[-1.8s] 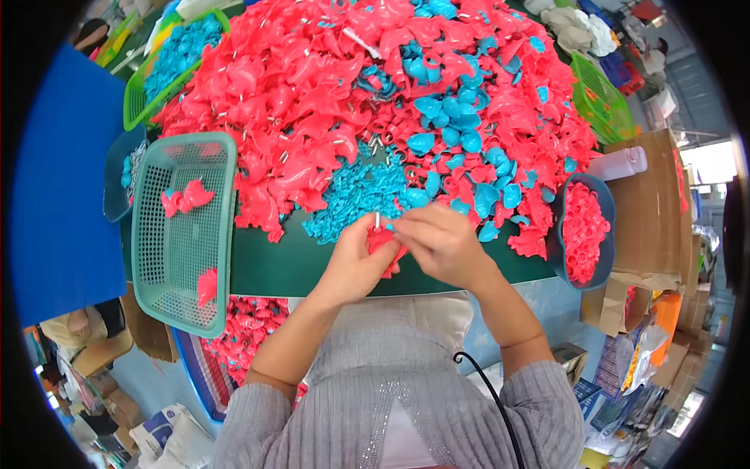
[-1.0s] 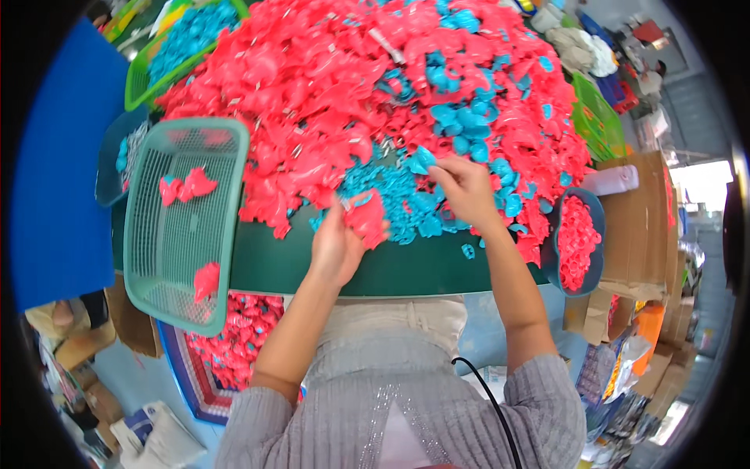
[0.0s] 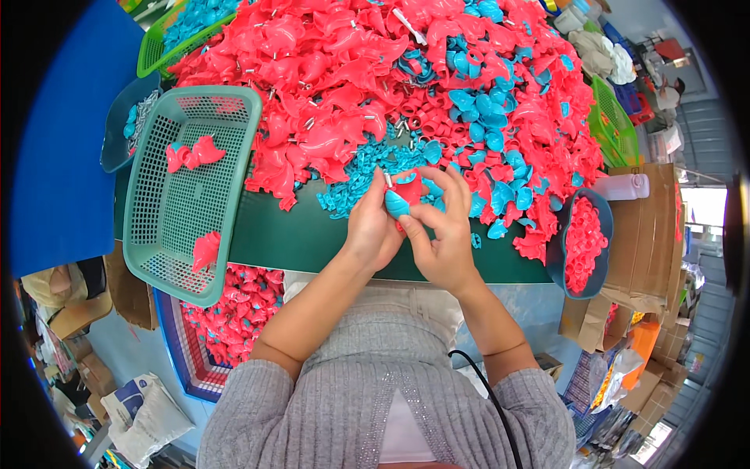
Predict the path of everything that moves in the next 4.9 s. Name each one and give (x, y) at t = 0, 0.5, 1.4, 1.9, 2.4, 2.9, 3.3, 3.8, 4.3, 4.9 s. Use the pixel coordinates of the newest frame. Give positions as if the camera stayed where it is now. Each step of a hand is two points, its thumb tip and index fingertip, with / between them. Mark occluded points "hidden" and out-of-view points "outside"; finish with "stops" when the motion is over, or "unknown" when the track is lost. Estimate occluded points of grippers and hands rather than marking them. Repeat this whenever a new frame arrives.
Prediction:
red plastic toy body shell with metal pin: (407, 192) (410, 195) (397, 196) (400, 197) (401, 214) (407, 216) (410, 218) (404, 203) (386, 204) (341, 162)
blue ribbed toy belly piece: (397, 204) (396, 206) (386, 210) (388, 210) (393, 218) (397, 217) (410, 232) (383, 218) (369, 221) (359, 184)
red plastic toy half shell: hidden hidden (435, 211) (432, 199) (410, 214) (415, 215) (419, 218) (406, 205) (388, 206) (344, 162)
left hand: (374, 171)/(415, 172) (377, 177)/(414, 178) (390, 175)/(400, 175) (375, 171)/(406, 177) (361, 172)/(417, 187) (364, 168)/(423, 186) (398, 191)/(422, 189) (420, 210)/(418, 184) (405, 217)/(390, 186) (338, 154)/(339, 142)
right hand: (406, 219)/(411, 215) (408, 222)/(411, 215) (453, 214)/(440, 194) (431, 213)/(442, 180) (413, 239)/(415, 200) (418, 242)/(420, 200) (421, 249)/(421, 204) (407, 251)/(423, 167) (389, 230)/(396, 164) (410, 108)/(415, 107)

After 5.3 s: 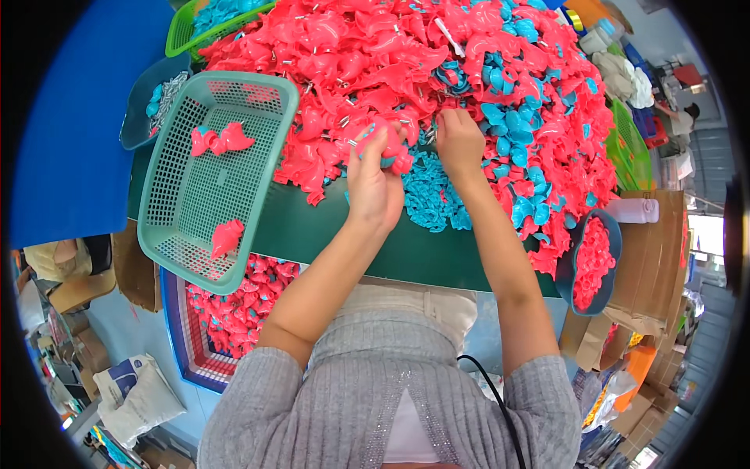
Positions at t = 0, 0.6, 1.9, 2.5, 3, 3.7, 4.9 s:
red plastic toy body shell with metal pin: (384, 147) (401, 149) (394, 177) (289, 170) (254, 148) stops
blue ribbed toy belly piece: (386, 162) (393, 170) hidden hidden (259, 151) stops
red plastic toy half shell: (388, 147) (403, 149) (395, 180) (291, 170) (254, 143) stops
small red plastic ring: hidden (422, 179) (414, 203) (311, 188) (246, 158) stops
red plastic toy body shell with metal pin: hidden hidden hidden hidden (372, 155) (398, 201) (393, 200)
left hand: (378, 129)/(383, 122) (392, 138)/(417, 135) (412, 176)/(407, 151) (261, 168)/(282, 145) (391, 171)/(371, 135) (397, 202)/(393, 190) (403, 202)/(399, 188)
right hand: (439, 119)/(442, 115) (425, 195)/(435, 166) (410, 224)/(420, 190) (382, 174)/(391, 145) (424, 126)/(431, 113) (429, 161)/(422, 156) (453, 159)/(459, 165)

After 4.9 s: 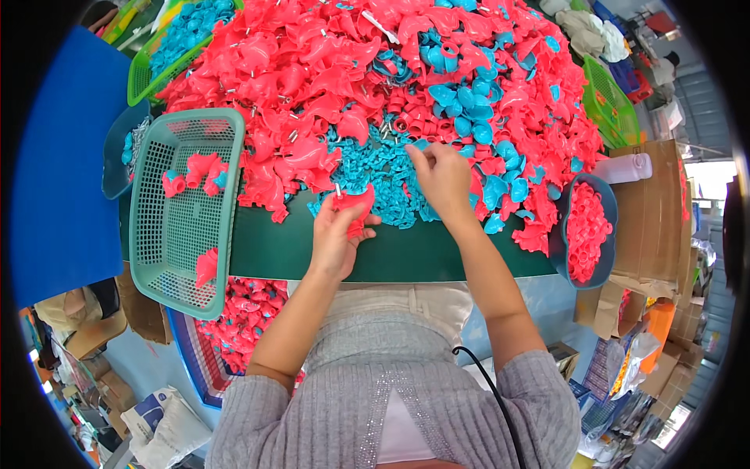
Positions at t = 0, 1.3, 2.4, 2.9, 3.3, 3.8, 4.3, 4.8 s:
red plastic toy body shell with metal pin: (354, 205) (383, 193) (372, 198) (379, 194) (349, 207) (353, 210) (377, 174) (363, 181)
blue ribbed toy belly piece: (421, 147) (373, 203) (359, 209) (371, 208) (340, 223) (341, 222) (356, 176) (339, 181)
bunch of blue plastic belly pieces: hidden hidden hidden hidden hidden (455, 89) (436, 107) (462, 91)
left hand: (362, 206)/(358, 192) (339, 183)/(379, 174) (340, 185)/(379, 174) (343, 190)/(380, 177) (328, 197)/(346, 191) (330, 195)/(361, 193) (379, 162)/(378, 156) (353, 166)/(366, 165)
right hand: (409, 151)/(418, 156) (387, 213)/(390, 208) (377, 226)/(376, 217) (381, 218)/(383, 216) (478, 136)/(484, 123) (455, 88)/(464, 88) (438, 103)/(433, 105) (487, 86)/(473, 86)

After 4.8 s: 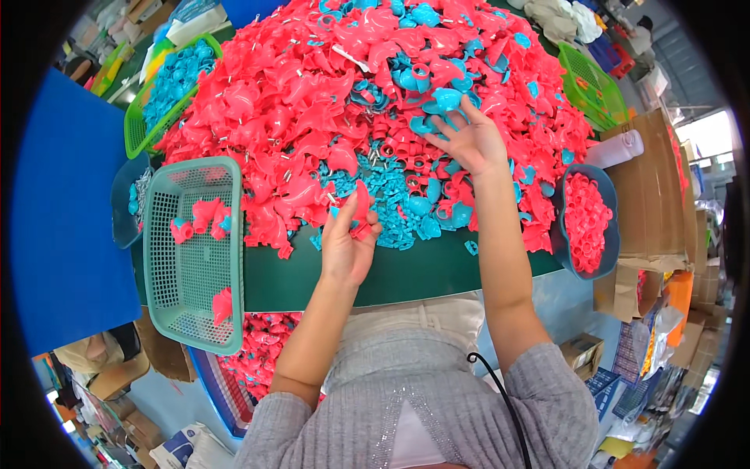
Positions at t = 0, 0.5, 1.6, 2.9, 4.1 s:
red plastic toy body shell with metal pin: (357, 209) (365, 197) (357, 243) (397, 227) (389, 246)
blue ribbed toy belly piece: (335, 212) (352, 210) (351, 259) (387, 235) (381, 248)
red plastic toy half shell: hidden hidden (534, 139) (406, 224) (396, 245)
left hand: (347, 197)/(359, 193) (389, 204)/(365, 184) (341, 233)/(355, 227) (367, 208)/(392, 201) (342, 224)/(398, 215)
right hand: (464, 97)/(451, 100) (406, 197)/(397, 201) (523, 134)/(536, 123) (409, 249)/(410, 204) (402, 269)/(398, 240)

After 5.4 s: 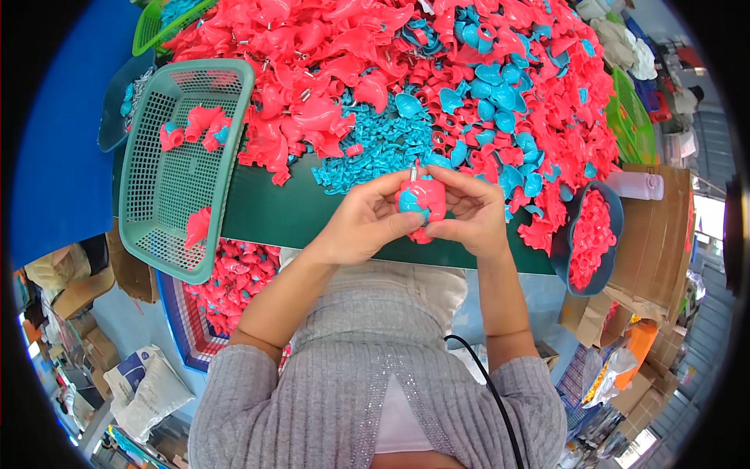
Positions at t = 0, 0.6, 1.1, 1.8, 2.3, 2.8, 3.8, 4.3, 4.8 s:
red plastic toy body shell with metal pin: (422, 202) (412, 217) (309, 184) (387, 144) (356, 167) (344, 169) (149, 180) (147, 189) (178, 169)
blue ribbed toy belly piece: (410, 204) (392, 232) hidden hidden hidden hidden hidden (147, 187) (166, 180)
red plastic toy half shell: (430, 202) (414, 220) (311, 184) (391, 144) (361, 168) (349, 170) (150, 180) (148, 192) (182, 169)
small red plastic ring: (354, 150) (354, 150) (360, 151) (416, 179) (377, 195) (367, 197) hidden hidden hidden
bunch of red plastic shells: hidden hidden hidden hidden hidden hidden hidden (568, 84) (532, 118)
left hand: (421, 214)/(426, 172) (422, 217)/(409, 195) (288, 171)/(311, 165) (351, 133)/(399, 128) (336, 155)/(367, 151) (318, 162)/(337, 153) (161, 166)/(145, 170) (161, 172)/(149, 179) (176, 155)/(175, 157)
right hand: (426, 237)/(430, 167) (399, 249)/(407, 164) (362, 156)/(371, 138) (406, 193)/(426, 173) (373, 211)/(386, 183) (369, 215)/(381, 184) (536, 90)/(551, 81) (564, 76)/(577, 76) (548, 128)/(553, 114)

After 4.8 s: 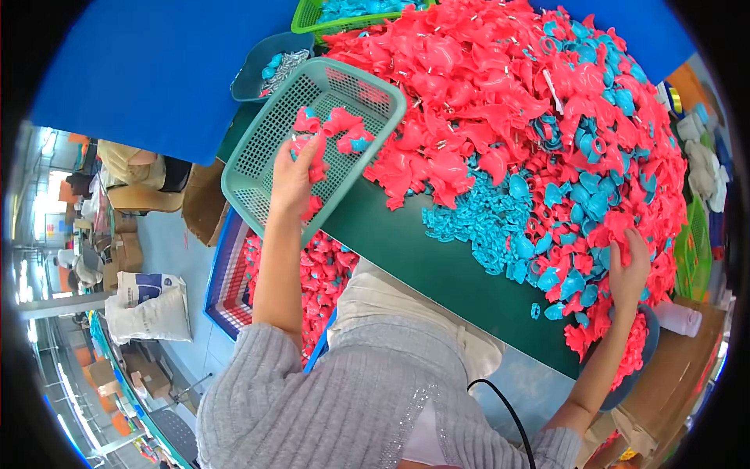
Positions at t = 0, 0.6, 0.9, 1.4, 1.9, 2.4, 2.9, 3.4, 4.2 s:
red plastic toy body shell with metal pin: (307, 150) (333, 154) stops
blue ribbed toy belly piece: (294, 154) (338, 147) stops
red plastic toy half shell: (312, 152) (329, 156) stops
red plastic toy half shell: hidden hidden (440, 202) (450, 241) (441, 236) (454, 244) (481, 222) (487, 250) (460, 254)
small blue toy spike strip: hidden hidden hidden hidden hidden (490, 202) (505, 240) (509, 254) hidden
left hand: (313, 138)/(309, 138) (374, 159)/(353, 130) (441, 213)/(445, 202) (458, 235)/(459, 225) (450, 234)/(450, 226) (462, 246)/(463, 238) (499, 236)/(489, 224) (499, 261)/(495, 253) (468, 270)/(464, 257)
right hand: (621, 243)/(630, 231) (457, 204)/(475, 173) (483, 157)/(485, 152) (488, 226)/(491, 216) (495, 204)/(499, 197) (498, 210)/(501, 204) (501, 254)/(507, 250) (513, 261)/(520, 252) (515, 227)/(516, 220)

